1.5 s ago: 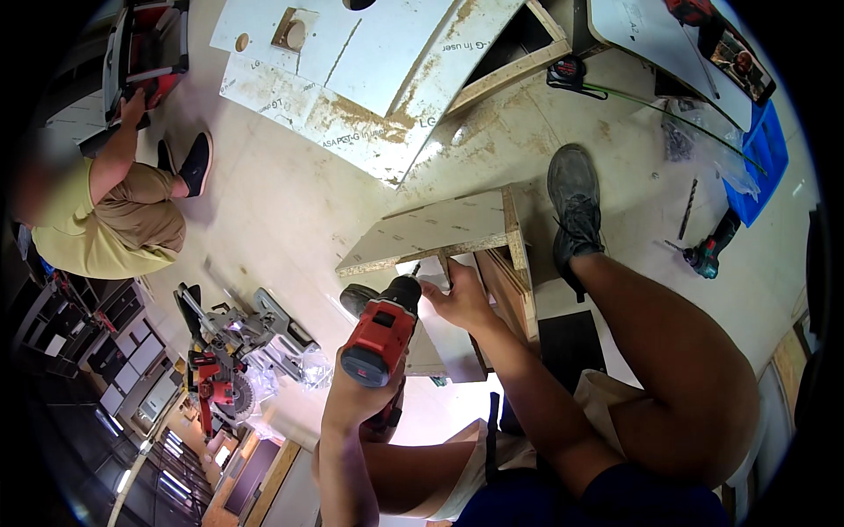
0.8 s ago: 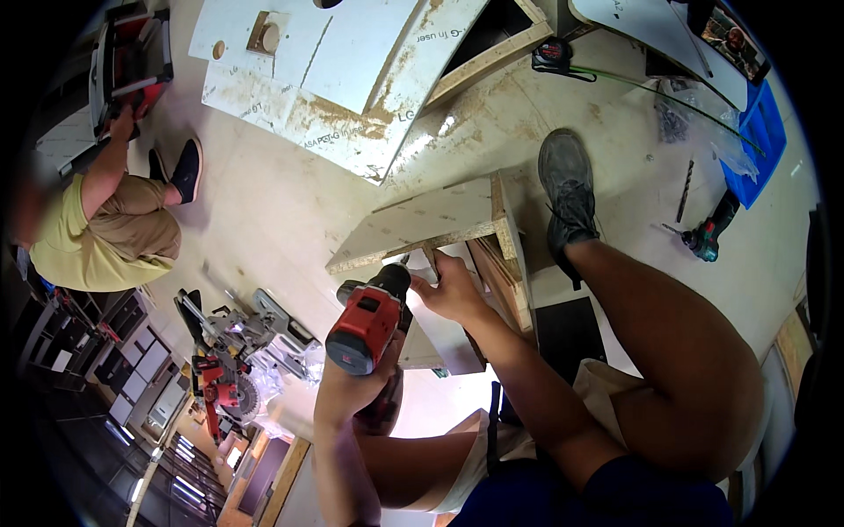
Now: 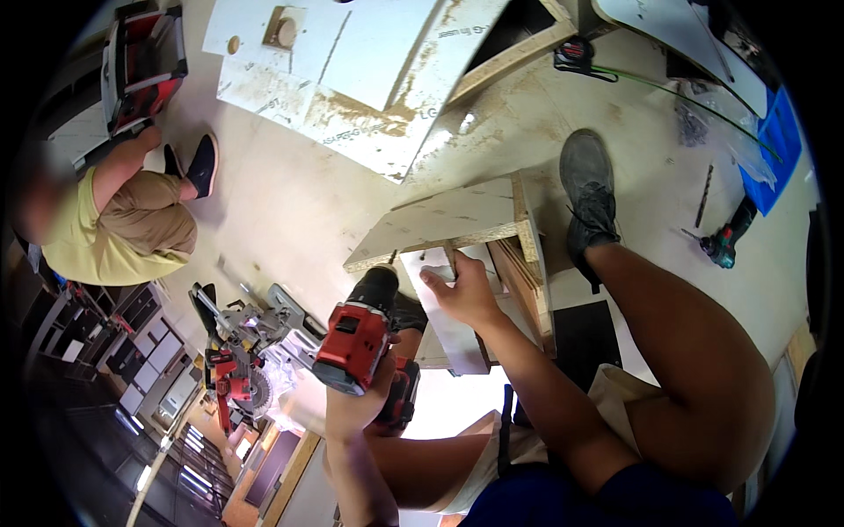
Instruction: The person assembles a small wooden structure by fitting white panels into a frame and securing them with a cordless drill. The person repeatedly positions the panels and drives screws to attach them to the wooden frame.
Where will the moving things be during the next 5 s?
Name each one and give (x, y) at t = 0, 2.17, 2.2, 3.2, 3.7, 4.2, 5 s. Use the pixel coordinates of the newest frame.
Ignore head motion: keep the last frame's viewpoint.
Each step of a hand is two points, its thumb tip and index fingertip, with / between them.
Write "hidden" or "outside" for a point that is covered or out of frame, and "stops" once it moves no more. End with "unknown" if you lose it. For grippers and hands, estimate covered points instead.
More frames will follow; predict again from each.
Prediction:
red and black cordless drill: (357, 341) (357, 355) (358, 355) (356, 357) (354, 357) (337, 371) (520, 516)
narrow white panel: (446, 314) (447, 316) (448, 316) (446, 315) (446, 313) (438, 315) (415, 526)
left hand: (387, 355)/(390, 341) (387, 372)/(386, 353) (387, 372)/(386, 353) (385, 368)/(386, 352) (384, 366)/(386, 351) (368, 382)/(368, 365) outside
right hand: (423, 274)/(433, 258) (424, 278)/(428, 256) (424, 278)/(428, 257) (423, 277)/(431, 253) (423, 275)/(429, 252) (417, 279)/(437, 254) (517, 509)/(470, 462)

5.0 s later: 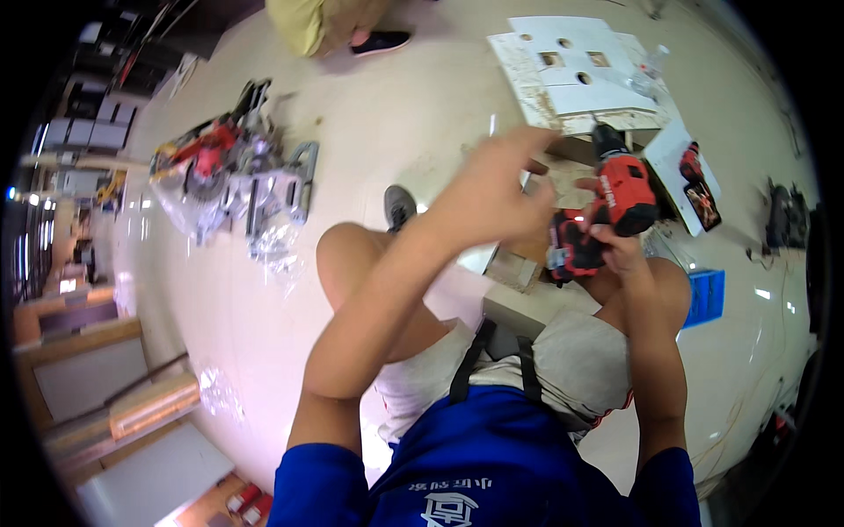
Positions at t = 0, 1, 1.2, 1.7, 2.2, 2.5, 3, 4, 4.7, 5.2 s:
red and black cordless drill: (620, 191) (625, 179) (624, 180) (621, 184) (617, 185) (593, 186) (619, 185) (622, 175) (552, 188) (558, 167)
narrow white panel: (477, 256) (499, 213) (498, 214) (497, 214) (494, 215) (482, 216) (498, 211) (498, 205) (503, 201) (505, 208)
left hand: (544, 189)/(553, 132) (468, 268)/(482, 238) (466, 267)/(481, 238) (465, 268)/(481, 239) (459, 269)/(474, 240) (451, 271)/(466, 243) (483, 239)/(466, 192) (511, 214)/(483, 183) (515, 212)/(499, 180) (520, 212)/(506, 179)
right hand: (595, 232)/(584, 183) (605, 193)/(599, 159) (601, 194)/(596, 160) (598, 201)/(599, 168) (587, 203)/(589, 173) (565, 201)/(572, 177) (588, 203)/(592, 178) (595, 180)/(596, 167) (562, 208)/(556, 179) (566, 185)/(559, 163)

